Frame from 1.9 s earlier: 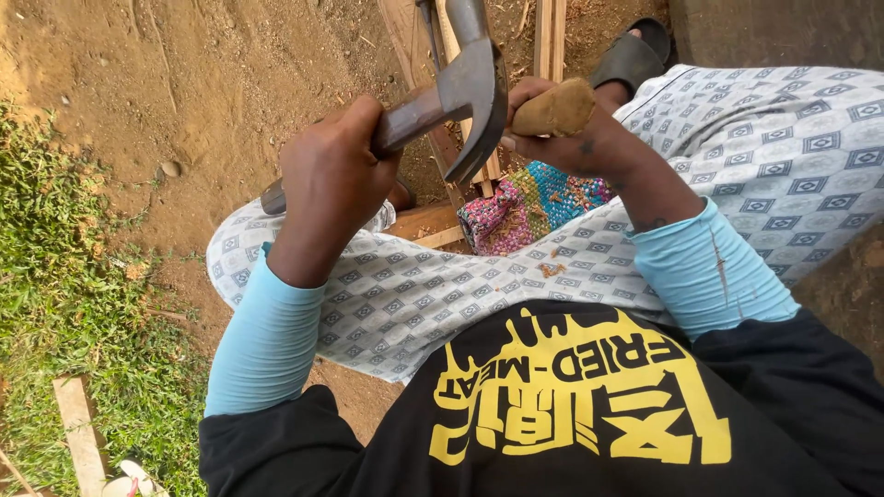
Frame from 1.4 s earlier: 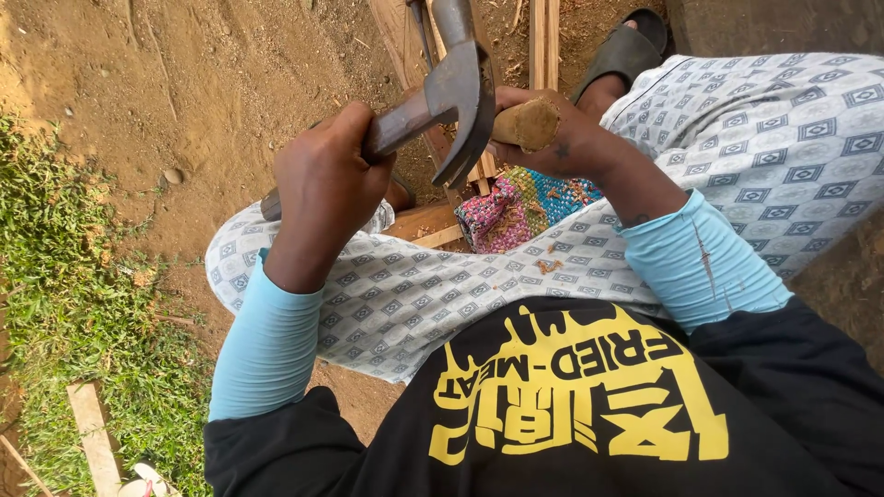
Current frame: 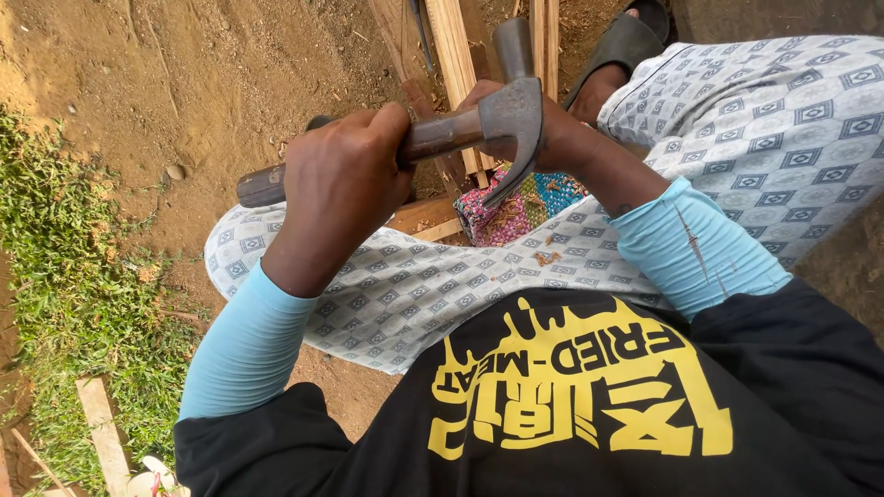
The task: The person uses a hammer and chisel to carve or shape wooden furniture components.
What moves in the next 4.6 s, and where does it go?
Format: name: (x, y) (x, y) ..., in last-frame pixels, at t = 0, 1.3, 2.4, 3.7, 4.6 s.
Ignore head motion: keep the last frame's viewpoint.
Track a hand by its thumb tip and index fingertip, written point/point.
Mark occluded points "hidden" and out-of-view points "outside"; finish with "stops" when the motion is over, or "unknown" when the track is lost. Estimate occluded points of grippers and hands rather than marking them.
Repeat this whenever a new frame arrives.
claw hammer: (431, 138) (435, 137) (442, 138) (409, 123) (422, 126)
right hand: (476, 152)/(464, 128) (490, 160)/(487, 120) (472, 157)/(457, 138) (491, 141)/(480, 105) (480, 137)/(477, 112)

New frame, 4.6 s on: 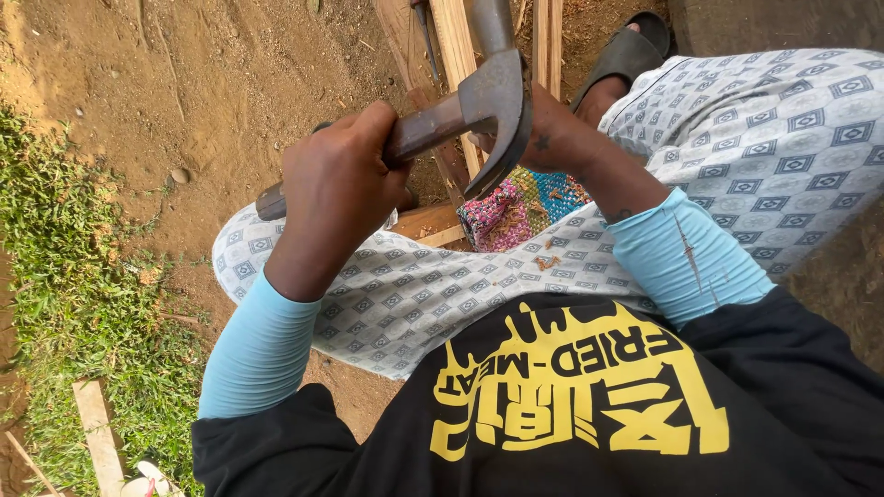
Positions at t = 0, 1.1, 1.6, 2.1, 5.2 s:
claw hammer: (425, 130) (423, 133) (422, 121) (427, 127) (252, 26)
left hand: (412, 151)/(388, 145) (407, 147)/(385, 147) (406, 135)/(382, 138) (406, 143)/(386, 141) (286, 20)/outside
right hand: (482, 142)/(479, 117) (481, 145)/(478, 110) (474, 150)/(467, 118) (475, 153)/(469, 115) outside

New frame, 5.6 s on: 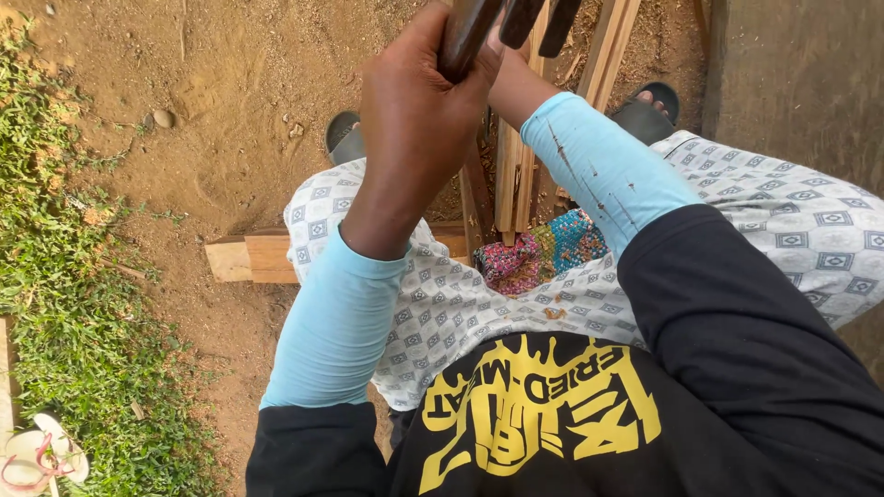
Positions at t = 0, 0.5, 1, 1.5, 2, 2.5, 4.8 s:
claw hammer: (467, 39) (483, 39) (469, 41) (422, 42) (460, 84) (469, 99) hidden
narrow chisel with red-brown handle: hidden hidden hidden (604, 81) (558, 97) (565, 86) (529, 71)
left hand: (495, 42)/(474, 11) (514, 39)/outside (505, 38)/(482, 6) (461, 45)/(436, 55) (480, 92)/(443, 105) (475, 119)/(444, 121) unknown

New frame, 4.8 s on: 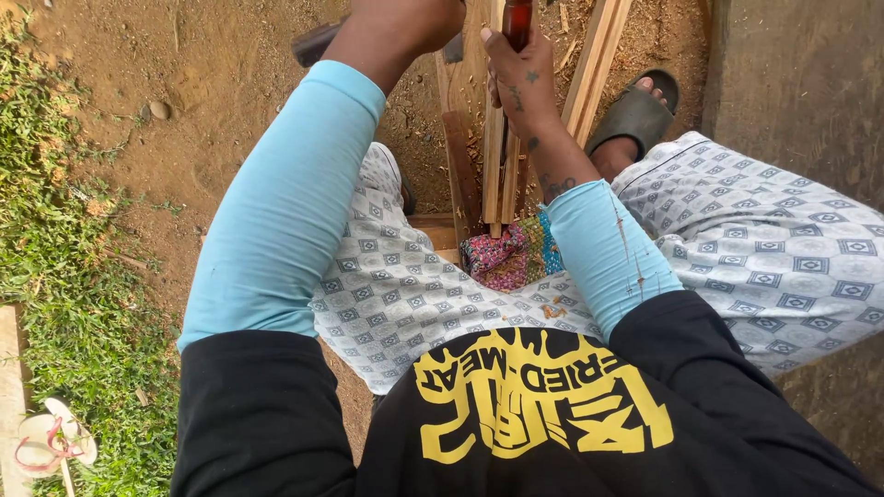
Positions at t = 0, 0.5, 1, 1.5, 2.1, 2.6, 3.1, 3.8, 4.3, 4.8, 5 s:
claw hammer: hidden (435, 17) outside (514, 48) outside outside outside (436, 1) (442, 3) (443, 9) (435, 15)
narrow chisel with red-brown handle: (512, 55) (514, 81) (600, 48) (630, 31) (537, 88) (531, 89) (535, 87) (537, 85) (539, 87) (537, 91) (546, 76)
right hand: (487, 32)/(498, 48) (483, 58)/(495, 70) outside/(617, 10) outside (526, 61)/(530, 67) (518, 63)/(525, 68) (522, 58)/(530, 56) (526, 54)/(530, 60) (529, 54)/(537, 58) (528, 56)/(535, 61) (535, 45)/(537, 53)

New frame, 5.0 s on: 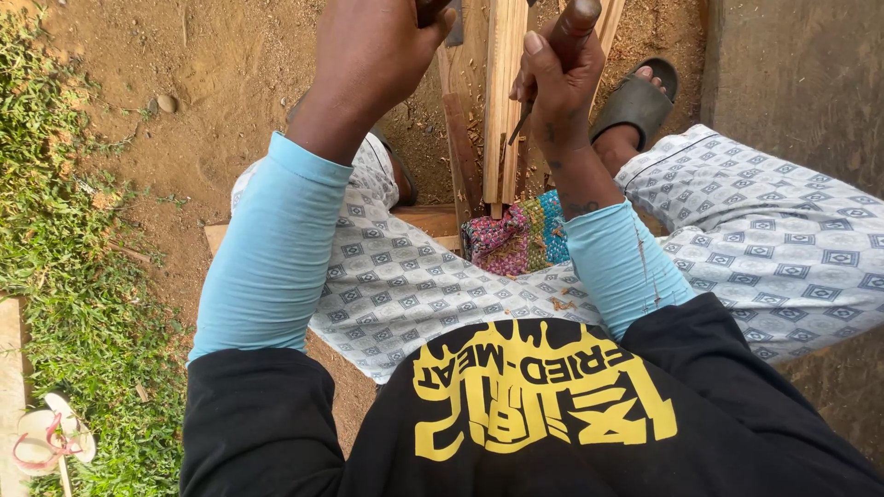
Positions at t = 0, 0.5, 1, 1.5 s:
claw hammer: (431, 10) (415, 21) (402, 46) (405, 54)
narrow chisel with red-brown handle: (547, 72) (511, 148) (498, 281) (520, 273)
left hand: (449, 18)/(423, 16) (442, 12)/(422, 14) (434, 39)/(414, 41) (428, 68)/(398, 57)
right hand: (535, 40)/(537, 48) (502, 163)/(494, 119) (482, 340)/(488, 323) (523, 326)/(500, 305)

